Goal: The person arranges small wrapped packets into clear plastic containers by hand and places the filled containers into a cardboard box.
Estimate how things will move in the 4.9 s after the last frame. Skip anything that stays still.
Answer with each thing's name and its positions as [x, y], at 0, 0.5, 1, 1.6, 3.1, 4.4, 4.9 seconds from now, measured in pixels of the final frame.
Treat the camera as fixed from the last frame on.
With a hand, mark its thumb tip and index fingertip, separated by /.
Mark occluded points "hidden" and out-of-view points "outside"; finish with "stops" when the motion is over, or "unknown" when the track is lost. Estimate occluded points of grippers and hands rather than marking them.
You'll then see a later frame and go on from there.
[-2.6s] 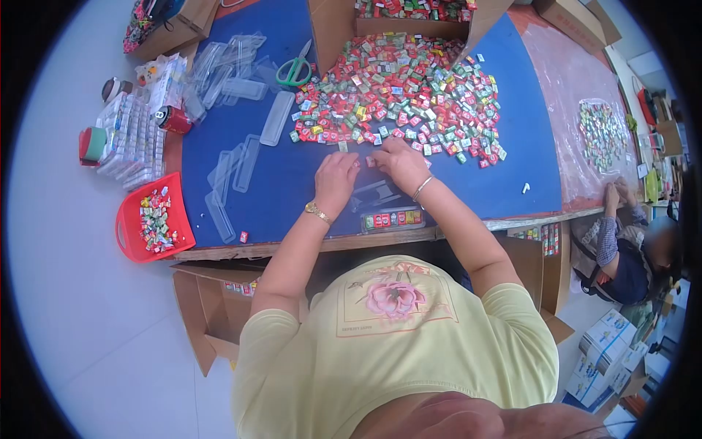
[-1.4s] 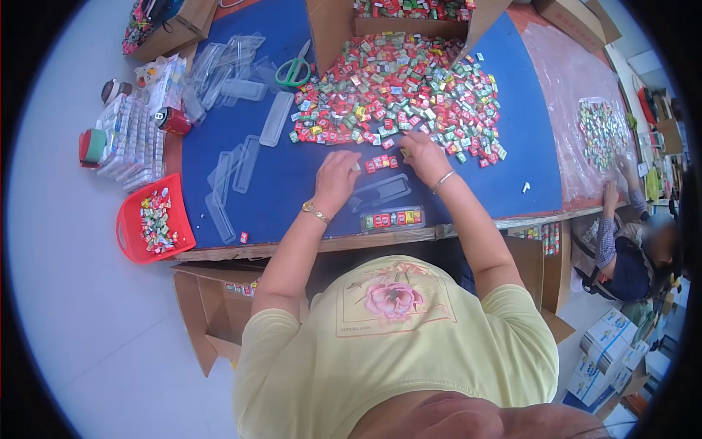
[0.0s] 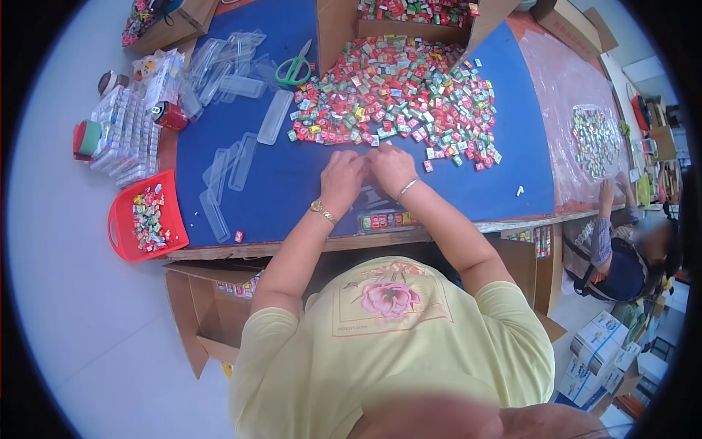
row of small wrapped packets: hidden [385, 164] [378, 165] [370, 167] [372, 166] [362, 170] [375, 195]
left hand: [364, 173]/[364, 161] [367, 173]/[368, 161] [363, 176]/[363, 161] [360, 179]/[360, 160] [368, 175]/[365, 163] [346, 184]/[345, 166] [361, 208]/[363, 192]
right hand: [374, 164]/[375, 161] [423, 157]/[424, 147] [391, 165]/[394, 153] [381, 173]/[376, 159] [382, 170]/[376, 155] [382, 169]/[375, 158] [396, 190]/[391, 184]

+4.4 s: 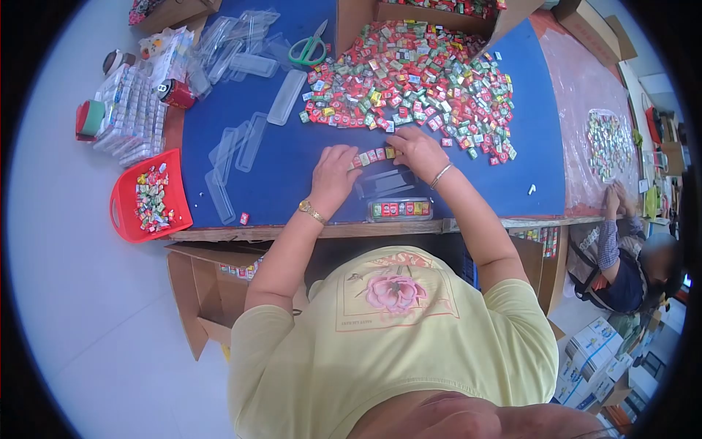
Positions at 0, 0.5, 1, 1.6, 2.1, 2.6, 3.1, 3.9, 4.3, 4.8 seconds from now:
clear plastic container: [385, 183] [387, 186] [390, 177] [395, 211] stops
clear plastic container: [250, 142] [250, 142] [250, 142] [250, 142] [251, 142] [253, 142] [378, 178] [385, 185] stops
row of small wrapped packets: [375, 156] [387, 183] [388, 176] [394, 212] stops
left hand: [358, 170]/[358, 151] [373, 195]/[375, 179] [369, 188]/[369, 168] [373, 226]/[379, 203] [284, 111]/[273, 96] [263, 147]/[245, 131] [362, 174]/[372, 164] [378, 152]/[371, 143] [389, 155]/[384, 143] [376, 144]/[379, 133]
right hand: [396, 156]/[389, 144] [409, 179]/[405, 173] [416, 175]/[413, 163] [421, 223]/[418, 207] [416, 164]/[417, 148] [416, 141]/[415, 129] [420, 145]/[417, 135] [403, 150]/[406, 140] [404, 146]/[405, 135] [417, 136]/[416, 127]

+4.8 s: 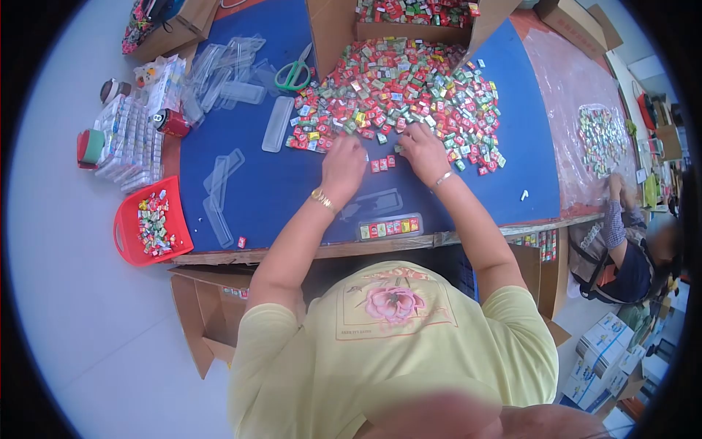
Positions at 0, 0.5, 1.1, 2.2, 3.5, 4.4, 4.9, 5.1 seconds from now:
row of small wrapped packets: [383, 165] [383, 164] [386, 165] [389, 167] [370, 173] [382, 172] [373, 205] [372, 205]
left hand: [362, 164]/[365, 153] [363, 176]/[367, 159] [378, 176]/[378, 160] [375, 178]/[373, 160] [363, 187]/[361, 167] [368, 186]/[372, 166] [354, 218]/[358, 201] [350, 219]/[351, 204]
right hand: [403, 153]/[402, 145] [401, 169]/[403, 152] [406, 152]/[401, 136] [416, 148]/[416, 137] [387, 173]/[383, 161] [400, 176]/[393, 162] [389, 206]/[383, 196] [394, 202]/[393, 197]

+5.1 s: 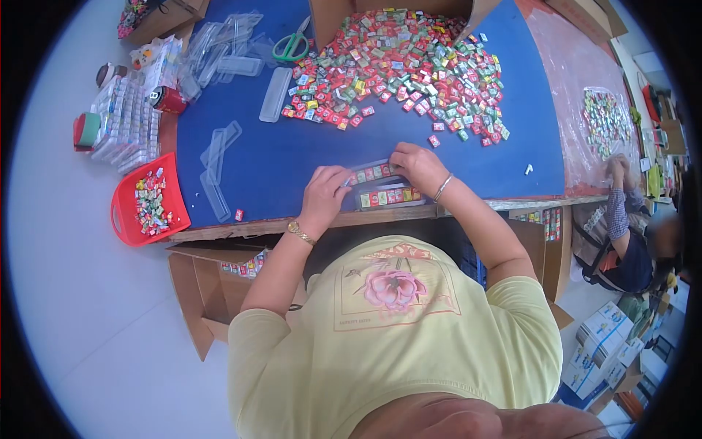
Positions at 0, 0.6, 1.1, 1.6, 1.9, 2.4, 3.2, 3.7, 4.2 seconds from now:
clear plastic container: [373, 176] [372, 164] [374, 162] [381, 170] [386, 195] [386, 194] stops
clear plastic container: [215, 156] [215, 156] [215, 156] [215, 156] [215, 156] [215, 156] [216, 162] [375, 163] [374, 164]
row of small wrapped packets: [373, 173] [373, 164] [375, 162] [381, 170] [386, 195] [386, 194] stops
left hand: [350, 187]/[351, 171] [356, 179]/[350, 170] [353, 176]/[351, 156] [355, 186]/[358, 170] [363, 208]/[364, 192] [368, 208]/[367, 197] [226, 162]/[215, 152] [358, 155]/[362, 143] [347, 133]/[348, 120]
right hand: [396, 171]/[394, 165] [394, 157]/[395, 152] [395, 161]/[395, 152] [405, 177]/[407, 169] [412, 203]/[411, 195] [413, 207]/[409, 195] [426, 178]/[428, 166] [371, 113]/[367, 102] [360, 130]/[357, 116]

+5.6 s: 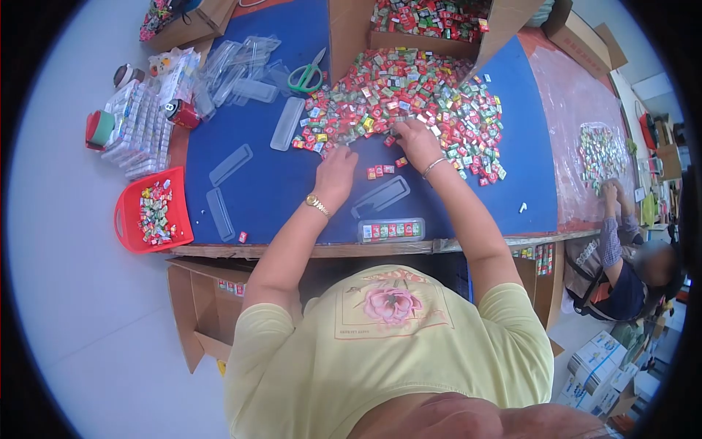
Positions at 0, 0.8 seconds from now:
left hand: [352, 166]/[353, 157] [379, 180]/[378, 165]
right hand: [400, 136]/[398, 126] [390, 172]/[385, 162]

